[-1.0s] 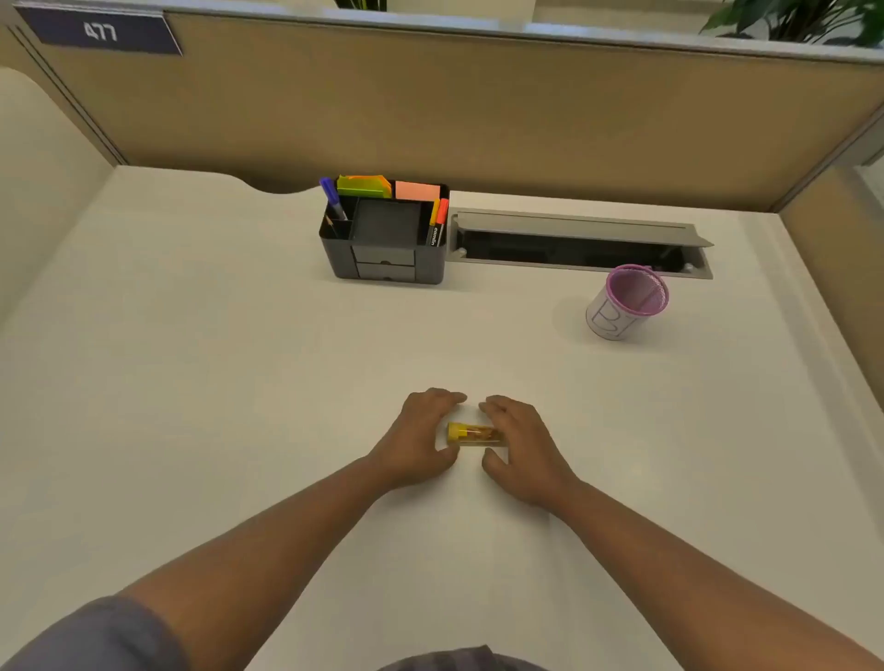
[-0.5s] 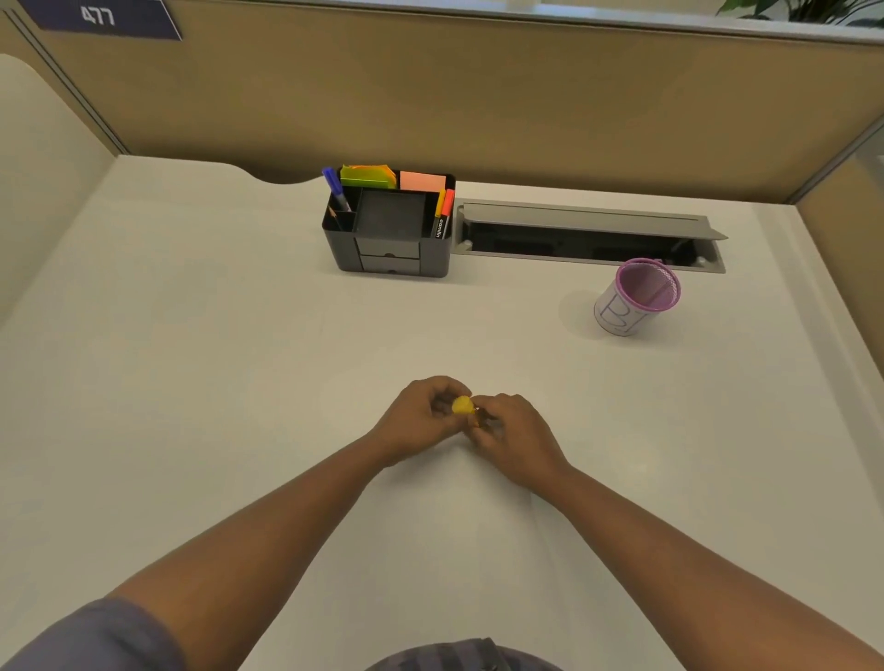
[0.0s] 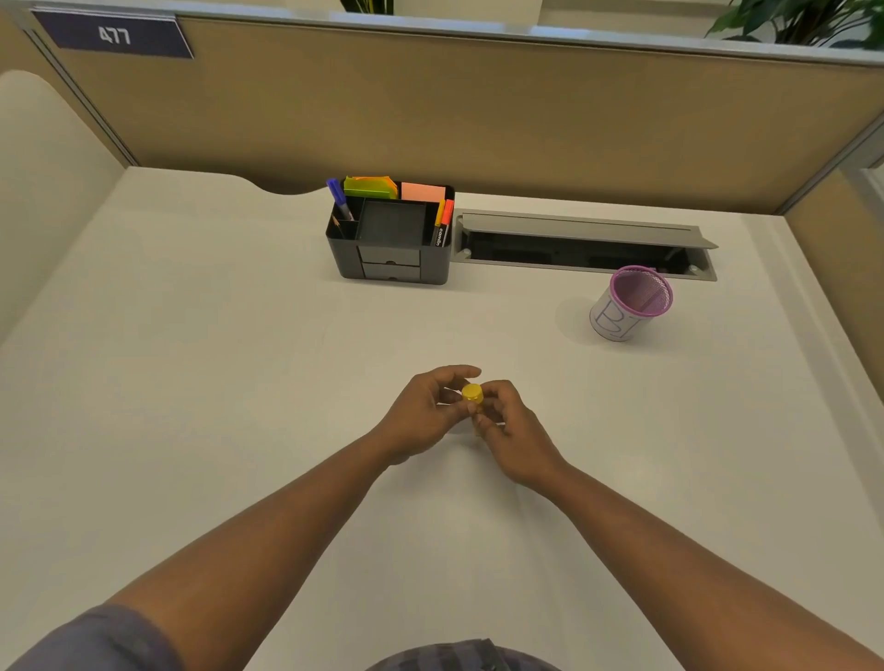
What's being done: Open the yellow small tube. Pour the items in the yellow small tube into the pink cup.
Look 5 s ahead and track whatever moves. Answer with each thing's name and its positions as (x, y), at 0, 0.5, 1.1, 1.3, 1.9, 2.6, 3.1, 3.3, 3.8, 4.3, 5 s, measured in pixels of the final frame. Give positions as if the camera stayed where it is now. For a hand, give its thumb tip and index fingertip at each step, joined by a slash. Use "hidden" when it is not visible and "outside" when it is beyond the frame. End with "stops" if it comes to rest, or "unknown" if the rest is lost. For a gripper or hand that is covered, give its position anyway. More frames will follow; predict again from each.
small clear yellow tube: (475, 405) (482, 402) (482, 402) (482, 402) (485, 399) (548, 361) (662, 301) (666, 301) (663, 302) (660, 300) (665, 280)
yellow tube cap: (472, 393) (473, 394) (470, 392) (468, 391) (464, 382) (475, 385) (516, 355) (526, 345) stops
left hand: (474, 403)/(481, 378) (466, 402)/(476, 382) (464, 401)/(471, 382) (464, 397)/(472, 381) (466, 394)/(476, 379) (481, 393)/(477, 385) (516, 359)/(524, 352) (527, 347)/(533, 342) stops
right hand: (473, 411)/(476, 395) (479, 412)/(475, 392) (482, 412)/(477, 394) (484, 413)/(478, 395) (485, 413)/(485, 397) (547, 381)/(549, 357) (655, 306)/(662, 292) (662, 305)/(664, 291) (659, 305)/(666, 289) (658, 299)/(663, 284) (659, 277)/(666, 263)

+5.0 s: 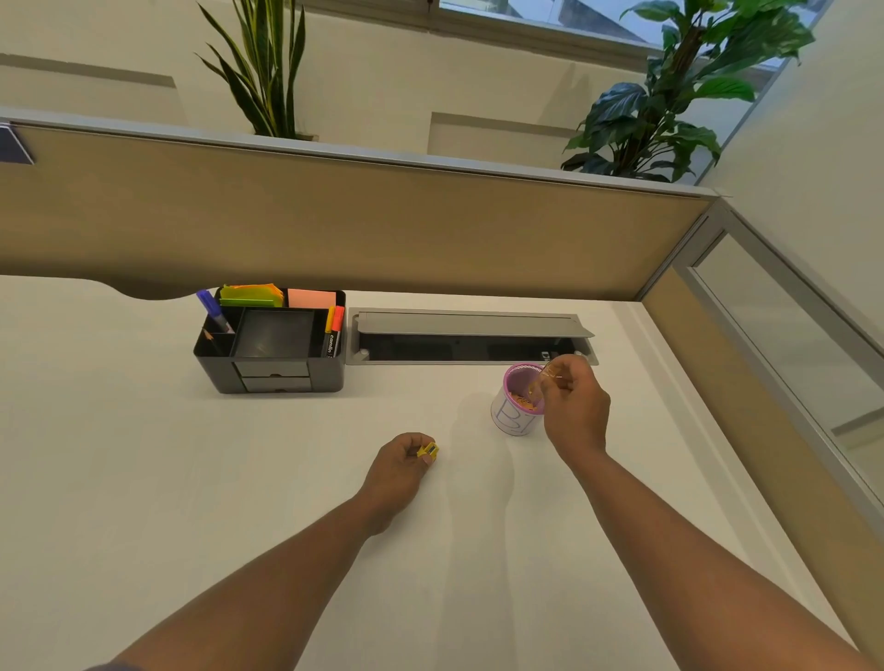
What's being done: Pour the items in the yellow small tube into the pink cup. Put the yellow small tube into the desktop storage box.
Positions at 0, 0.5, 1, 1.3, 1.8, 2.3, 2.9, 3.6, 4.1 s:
small clear yellow tube: (550, 379) (551, 376) (475, 427) (401, 471) (368, 493) (371, 499) (367, 498) (308, 364) (277, 338)
yellow tube cap: (428, 450) (427, 449) (402, 437) (356, 466) (334, 491) (339, 495) (346, 478) (282, 357) (254, 336)
left hand: (431, 451)/(435, 449) (431, 452)/(435, 449) (399, 446)/(400, 433) (351, 470)/(357, 448) (329, 495)/(336, 470) (333, 498)/(342, 478) (336, 481)/(347, 468) (261, 512)/(275, 471) (270, 459)/(276, 427)
right hand: (544, 376)/(548, 364) (549, 379)/(569, 351) (493, 432)/(500, 419) (427, 471)/(429, 452) (396, 500)/(400, 474) (390, 510)/(395, 485) (383, 518)/(384, 502) (320, 372)/(317, 366) (293, 342)/(288, 341)

